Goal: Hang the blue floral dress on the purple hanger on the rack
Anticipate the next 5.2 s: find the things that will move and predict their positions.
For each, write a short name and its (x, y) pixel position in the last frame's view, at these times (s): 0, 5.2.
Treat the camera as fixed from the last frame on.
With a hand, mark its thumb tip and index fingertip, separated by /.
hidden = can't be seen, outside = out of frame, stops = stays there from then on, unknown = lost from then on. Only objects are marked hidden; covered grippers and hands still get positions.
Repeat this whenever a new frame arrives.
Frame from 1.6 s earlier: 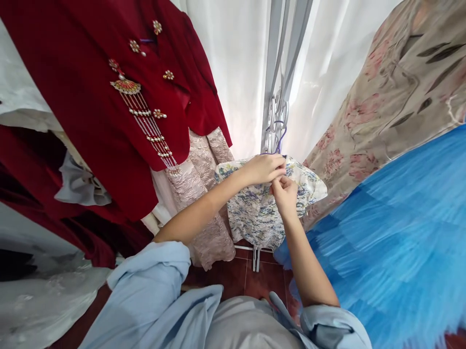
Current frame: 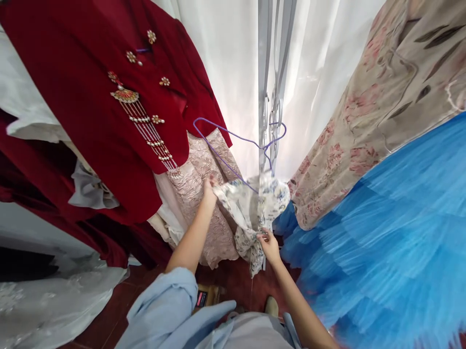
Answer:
blue floral dress: (253, 215) (262, 219)
left hand: (214, 169)/(216, 177) (230, 261)/(231, 254)
right hand: (257, 234)/(258, 233) (262, 251)/(266, 262)

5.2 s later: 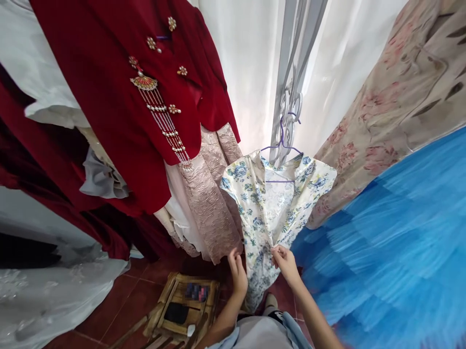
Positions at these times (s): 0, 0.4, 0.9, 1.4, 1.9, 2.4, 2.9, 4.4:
blue floral dress: (271, 215) (272, 204) (275, 211) (280, 206) (278, 206) (276, 197) (277, 215) (258, 191)
left hand: (238, 255)/(238, 249) (262, 253)/(263, 252) (267, 256)/(267, 259) (271, 251)/(269, 251) (289, 159)/(287, 165) (274, 134)/(270, 140) (245, 176)/(245, 187) (243, 121)/(240, 110)
right hand: (271, 247)/(274, 258) (261, 249)/(263, 261) (274, 198)/(274, 209) (281, 153)/(279, 162) (284, 162)/(283, 171) (273, 212)/(276, 221) (248, 226)/(251, 218) (299, 165)/(297, 168)

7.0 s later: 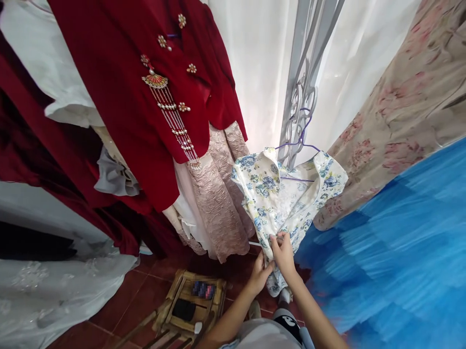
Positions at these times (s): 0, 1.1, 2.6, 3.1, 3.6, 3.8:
blue floral dress: (282, 204) (288, 201) hidden (292, 267) (302, 231) (316, 226)
left hand: (274, 261)/(273, 247) (289, 263)/(290, 254) unknown
right hand: (272, 236)/(277, 237) (297, 141)/(295, 146) (274, 230)/(275, 218) (306, 238)/(309, 241) (363, 229)/(361, 229) (373, 219)/(372, 218)

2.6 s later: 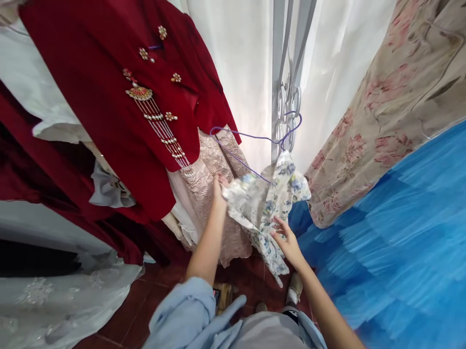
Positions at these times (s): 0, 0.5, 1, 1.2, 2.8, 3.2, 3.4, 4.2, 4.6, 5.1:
blue floral dress: hidden (290, 269) (296, 231) (311, 225) (268, 203) (275, 201) (282, 208) (300, 230) (313, 276) (303, 225)
purple wire hanger: (266, 153) (266, 153) (266, 153) (266, 153) (266, 153) (266, 153) (266, 153) (311, 175) (306, 252) (299, 180)
right hand: (271, 232)/(272, 219) (301, 238)/(305, 241) (358, 226)/(356, 226) (368, 215)/(368, 213) unknown

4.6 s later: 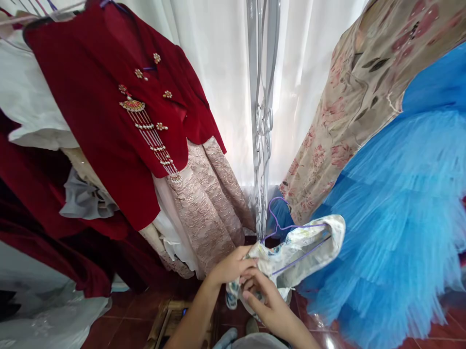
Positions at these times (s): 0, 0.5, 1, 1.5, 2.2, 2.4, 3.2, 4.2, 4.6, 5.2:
blue floral dress: (291, 260) (282, 219) (282, 199) (274, 200) (269, 195) (277, 195) (266, 197) (265, 202) (267, 200) (265, 194)
purple wire hanger: (285, 242) (279, 180) (263, 164) (262, 164) (262, 160) (263, 153) stops
left hand: (260, 260)/(266, 260) (251, 187)/(249, 188) (243, 176)/(241, 177) (243, 169)/(242, 169) (246, 165)/(247, 163) (245, 172)/(240, 159) (261, 223)/(259, 222) (269, 210)/(267, 215) (260, 140)/(265, 146) (263, 166)/(267, 164)
right hand: (244, 291)/(240, 278) (304, 214)/(312, 204) (315, 185)/(309, 175) (279, 206)/(269, 202) (265, 214)/(270, 226) (263, 217)/(267, 228) (272, 243)/(267, 236) (266, 242)/(264, 245) (263, 242)/(265, 248) (266, 166)/(266, 171)

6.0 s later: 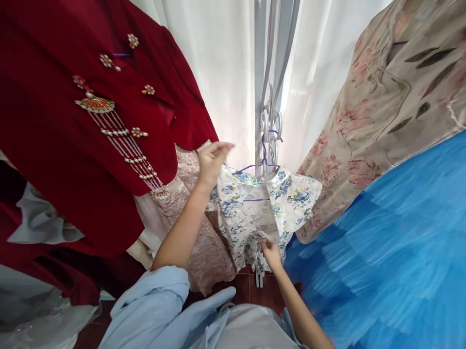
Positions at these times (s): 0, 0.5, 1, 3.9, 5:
blue floral dress: (261, 213) (279, 224) (327, 330) (277, 225) (269, 263)
purple wire hanger: (262, 174) (262, 174) (262, 174) hidden (303, 161)
left hand: (231, 145)/(231, 148) (244, 202)/(246, 211) (306, 321)/(289, 314) unknown
right hand: (259, 239)/(261, 249) (248, 254)/(246, 237) (338, 305)/(341, 305) (306, 269)/(308, 258) (291, 247)/(289, 245)

